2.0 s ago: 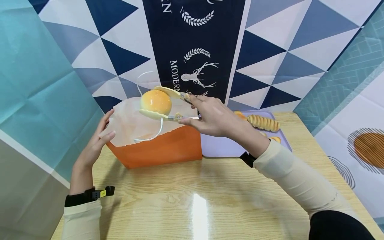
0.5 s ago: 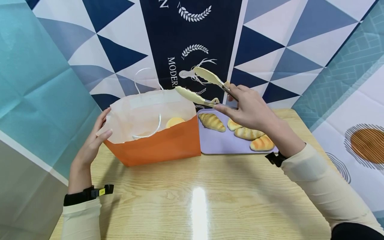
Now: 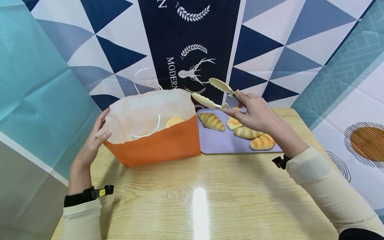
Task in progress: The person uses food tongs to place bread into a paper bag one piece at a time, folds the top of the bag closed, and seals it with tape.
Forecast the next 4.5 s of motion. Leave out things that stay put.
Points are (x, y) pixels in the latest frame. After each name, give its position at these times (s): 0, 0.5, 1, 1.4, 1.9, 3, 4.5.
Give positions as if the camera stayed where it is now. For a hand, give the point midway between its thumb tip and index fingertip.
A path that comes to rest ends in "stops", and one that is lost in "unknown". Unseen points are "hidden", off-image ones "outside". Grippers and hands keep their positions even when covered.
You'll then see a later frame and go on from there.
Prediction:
food tongs with cream tips: (229, 101) (228, 113) (225, 121) (223, 123) (221, 124) (219, 125) (223, 100)
striped croissant: (212, 121) (212, 121) (212, 121) (212, 121) (212, 120) (211, 121) (211, 93)
right hand: (238, 110) (237, 116) (235, 127) (233, 128) (231, 130) (230, 132) (234, 109)

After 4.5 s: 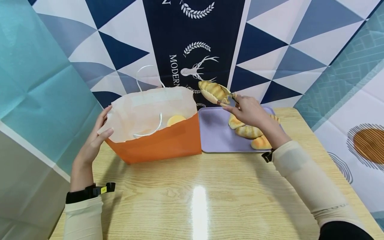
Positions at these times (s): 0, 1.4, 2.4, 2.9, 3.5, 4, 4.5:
food tongs with cream tips: (226, 99) (184, 97) (160, 102) (168, 96) (196, 91) (227, 94) (253, 105)
striped croissant: (214, 91) (160, 88) (139, 102) (149, 131) stops
right hand: (236, 108) (193, 100) (168, 104) (175, 98) (206, 95) (235, 103) (260, 116)

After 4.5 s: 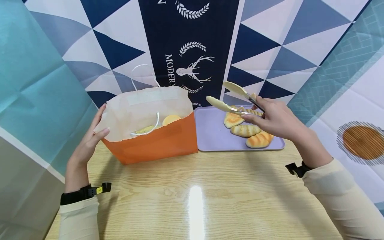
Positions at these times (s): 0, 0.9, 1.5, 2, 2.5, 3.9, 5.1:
food tongs with cream tips: (248, 104) (264, 118) (269, 122) (270, 122) (269, 122) (269, 115) (241, 96)
long ridged bread: (252, 113) (252, 113) (252, 113) (252, 113) (257, 117) (255, 112) (219, 92)
right hand: (254, 115) (273, 124) (278, 126) (278, 122) (277, 122) (278, 119) (249, 100)

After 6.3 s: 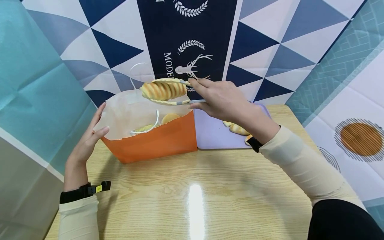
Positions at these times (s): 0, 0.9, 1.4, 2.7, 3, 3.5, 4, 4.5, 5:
food tongs with cream tips: (186, 92) (180, 94) (187, 90) (250, 93) (256, 99) (258, 107) (256, 113) (251, 115) (242, 113)
long ridged bread: (164, 90) (164, 94) (164, 112) stops
triangular pastry: (227, 123) (227, 123) (227, 123) (227, 123) (227, 123) (227, 123) (227, 123) (227, 123) (225, 113)
right hand: (196, 94) (191, 94) (196, 91) (258, 94) (265, 102) (267, 112) (266, 119) (263, 121) (254, 121)

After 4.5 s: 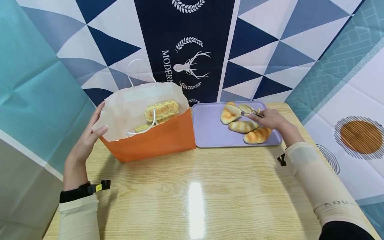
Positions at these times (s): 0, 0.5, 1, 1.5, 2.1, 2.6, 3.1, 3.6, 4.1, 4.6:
food tongs with cream tips: (250, 113) (241, 111) (240, 111) (239, 109) (230, 99) (224, 90) (216, 80) (201, 74) (171, 81) (150, 90)
triangular pastry: (230, 113) (222, 111) (222, 111) (222, 110) (212, 99) (202, 88) (192, 78) (175, 71) (145, 81) (127, 94)
right hand: (262, 119) (253, 119) (251, 118) (251, 116) (240, 106) (235, 98) (226, 85) (213, 79) (182, 81) (166, 95)

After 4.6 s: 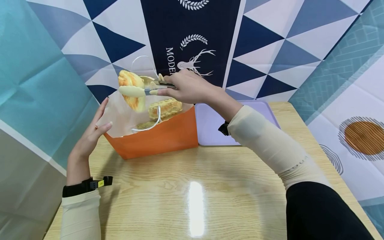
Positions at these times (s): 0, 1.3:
food tongs with cream tips: (155, 87) (177, 73)
triangular pastry: (133, 91) (130, 125)
right hand: (171, 93) (187, 74)

